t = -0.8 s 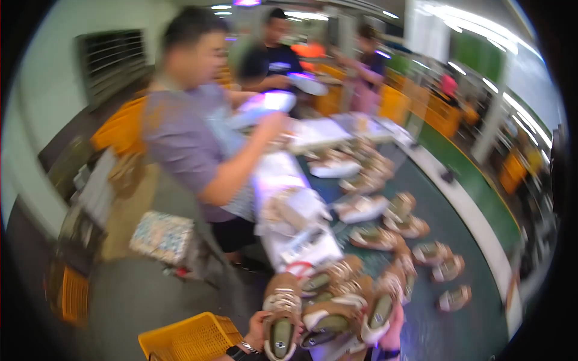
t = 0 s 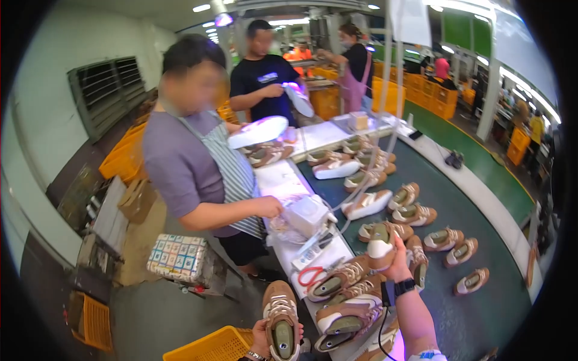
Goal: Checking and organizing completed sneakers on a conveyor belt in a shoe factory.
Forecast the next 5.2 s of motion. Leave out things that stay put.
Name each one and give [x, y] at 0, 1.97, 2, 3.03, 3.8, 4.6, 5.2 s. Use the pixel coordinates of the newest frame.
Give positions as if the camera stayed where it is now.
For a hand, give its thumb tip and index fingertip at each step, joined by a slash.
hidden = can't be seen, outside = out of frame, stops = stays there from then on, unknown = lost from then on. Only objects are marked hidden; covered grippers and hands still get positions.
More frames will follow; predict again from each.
brown sneaker with white stripes: [281, 320] [286, 293] [292, 287] [306, 322] [364, 342] [425, 356] [434, 350]
brown sneaker with white stripes: [381, 245] [406, 245] [409, 239] [438, 328] outside hidden hidden
left hand: [265, 317]/[294, 320] [265, 289]/[278, 284] [275, 283]/[288, 279] [293, 321]/[309, 319] [353, 341]/[368, 336] [424, 356]/[429, 349] [439, 351]/[442, 343]
right hand: [396, 232]/[379, 230] [419, 231]/[405, 228] [423, 227]/[410, 224] [458, 315]/[448, 306] outside/[451, 354] unknown

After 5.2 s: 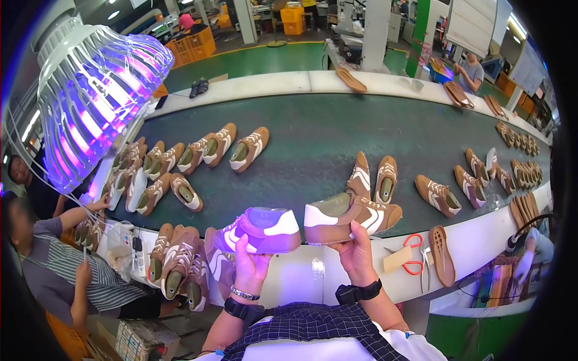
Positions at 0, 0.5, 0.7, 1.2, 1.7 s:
brown sneaker with white stripes: [257, 232] [262, 232] [259, 234] [297, 259] [301, 270]
brown sneaker with white stripes: [348, 221] [348, 223] [351, 225] [348, 251] [338, 266]
left hand: [245, 234]/[254, 223] [248, 235]/[257, 225] [248, 237]/[254, 225] [286, 262]/[293, 258] [250, 278]/[251, 275]
right hand: [355, 222]/[343, 214] [353, 226]/[340, 218] [352, 232]/[341, 223] [361, 248]/[347, 246] [349, 261]/[336, 262]

